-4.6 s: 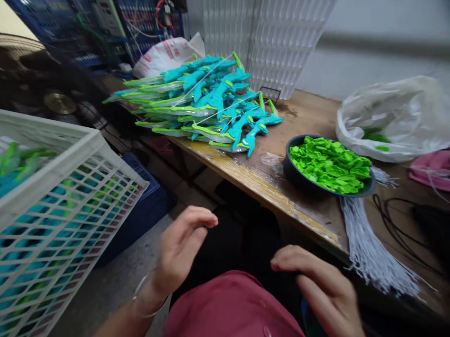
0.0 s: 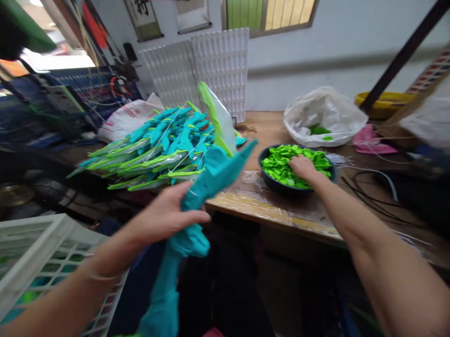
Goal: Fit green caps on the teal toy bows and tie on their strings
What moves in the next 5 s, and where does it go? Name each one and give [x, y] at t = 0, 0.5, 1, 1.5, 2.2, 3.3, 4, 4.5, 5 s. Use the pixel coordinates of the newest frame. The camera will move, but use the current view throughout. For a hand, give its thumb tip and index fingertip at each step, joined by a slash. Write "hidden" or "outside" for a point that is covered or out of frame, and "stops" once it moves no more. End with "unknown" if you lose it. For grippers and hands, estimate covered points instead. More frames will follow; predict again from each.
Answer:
teal toy bow with green limbs: hidden [212, 230] [190, 241] [210, 269] [198, 280] [196, 258] [196, 268] [205, 266] [189, 232]
small green plastic cap: hidden hidden [223, 262] [225, 283] hidden [203, 276] [208, 277] [213, 272] [181, 231]
right hand: [286, 168]/[289, 168] [289, 163]/[287, 161] [224, 269]/[228, 250] [228, 289]/[231, 285] [216, 292]/[212, 294] [207, 285]/[207, 280] [204, 284]/[212, 254] [208, 277]/[215, 255] [278, 187]/[274, 184]

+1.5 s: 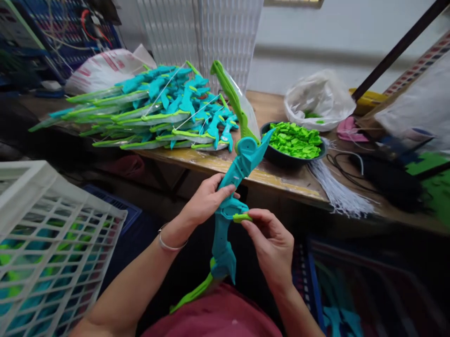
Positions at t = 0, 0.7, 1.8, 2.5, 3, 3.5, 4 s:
teal toy bow with green limbs: [227, 208] [211, 222] [216, 198] [217, 204] [222, 206] [205, 180] hidden
small green plastic cap: [242, 217] hidden [226, 208] [229, 210] [230, 210] [197, 178] hidden
left hand: [241, 187]/[236, 186] [219, 211]/[217, 206] [208, 190]/[211, 186] [228, 213]/[221, 197] [229, 208]/[224, 199] [202, 174]/[209, 173] unknown
right hand: [244, 222]/[248, 217] [225, 233]/[222, 234] [228, 215]/[232, 208] [228, 212]/[231, 194] [228, 210]/[230, 199] [281, 153]/[276, 152] [282, 149]/[283, 148]

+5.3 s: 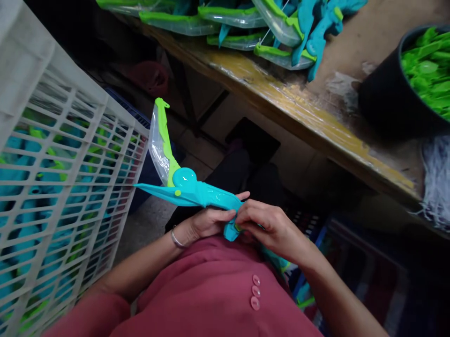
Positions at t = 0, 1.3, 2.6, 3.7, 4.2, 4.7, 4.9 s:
teal toy bow with green limbs: [234, 213] [237, 212] [236, 220] hidden [227, 172] [256, 217] [242, 224]
white bow string: hidden hidden hidden hidden [410, 160] [284, 188] [292, 198]
left hand: [236, 212]/[249, 197] [238, 234]/[256, 200] [245, 240]/[242, 236] unknown
right hand: [242, 223]/[238, 228] [246, 232]/[241, 228] [239, 230]/[235, 211] [428, 166]/[421, 167] [383, 173]/[370, 183] [287, 205]/[265, 199] [320, 188]/[300, 177]

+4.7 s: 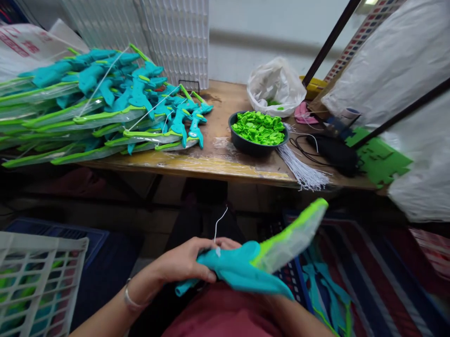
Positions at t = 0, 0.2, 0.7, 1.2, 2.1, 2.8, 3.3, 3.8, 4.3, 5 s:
teal toy bow with green limbs: [200, 268] [200, 282] [193, 278] [178, 266] [183, 266] [182, 269] [181, 273] [189, 271] [201, 269] outside
white bow string: [217, 225] [225, 230] [238, 231] [253, 231] [241, 242] [239, 243] [233, 247] [220, 239] [200, 228] [190, 304]
left hand: [215, 282]/[221, 262] [219, 295]/[222, 274] [208, 287]/[214, 274] [193, 262]/[204, 250] [192, 262]/[204, 246] [193, 263]/[203, 247] [199, 264]/[209, 248] [99, 240]/[91, 240] [112, 232]/[135, 233] [51, 336]/[99, 317]
right hand: [221, 239]/[212, 243] [233, 213]/[225, 210] [262, 199]/[263, 197] [286, 196]/[284, 197] [275, 217]/[274, 223] [273, 217]/[273, 226] [272, 219]/[272, 222] unknown

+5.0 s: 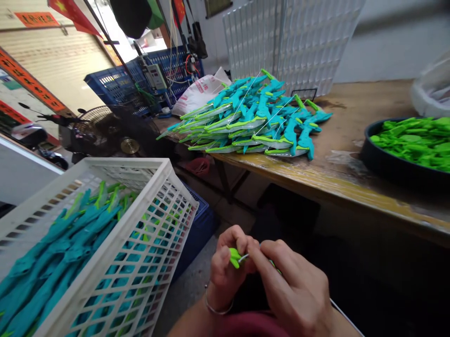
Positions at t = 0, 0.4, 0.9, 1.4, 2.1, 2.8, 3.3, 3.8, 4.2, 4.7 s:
teal toy bow with green limbs: [271, 295] [271, 300] [270, 296] [272, 295] [301, 319] [329, 307] [324, 303] [327, 303] [325, 299] [313, 299]
white bow string: [336, 307] [336, 315] [337, 308] [339, 306] [372, 295] [378, 287] [369, 290] [368, 283] [360, 279] [363, 280]
left hand: [228, 246]/[239, 256] [229, 250]/[240, 259] [230, 248]/[239, 258] [232, 247]/[241, 256] [252, 230]/[255, 224] [267, 235]/[269, 241] [263, 234]/[265, 238] [265, 232]/[266, 240] [266, 232]/[266, 241] [268, 233]/[269, 236]
right hand: [261, 263]/[247, 247] [260, 270]/[247, 250] [265, 273]/[247, 249] [261, 280]/[242, 251] [278, 238]/[268, 238] [270, 229]/[274, 233] [267, 225]/[273, 241] [279, 230]/[278, 239] [274, 233]/[272, 238] [274, 234]/[275, 240]

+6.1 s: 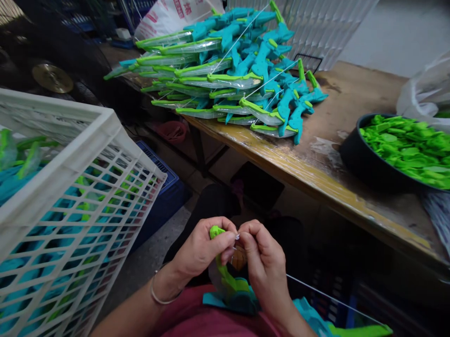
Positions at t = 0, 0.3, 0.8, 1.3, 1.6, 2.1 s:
teal toy bow with green limbs: [288, 314] [289, 311] [290, 311] [291, 313] [288, 313] outside
white bow string: [313, 289] [309, 280] [310, 279] [310, 281] [348, 308] outside
left hand: [237, 234]/[234, 241] [236, 230]/[232, 239] [237, 230]/[232, 238] [237, 228]/[232, 238] [243, 229]/[233, 237] [264, 244]/[250, 250]
right hand: [243, 232]/[239, 244] [245, 240]/[237, 240] [245, 238]/[241, 242] [238, 239]/[235, 234] [257, 251]/[252, 260] [273, 268]/[263, 268]

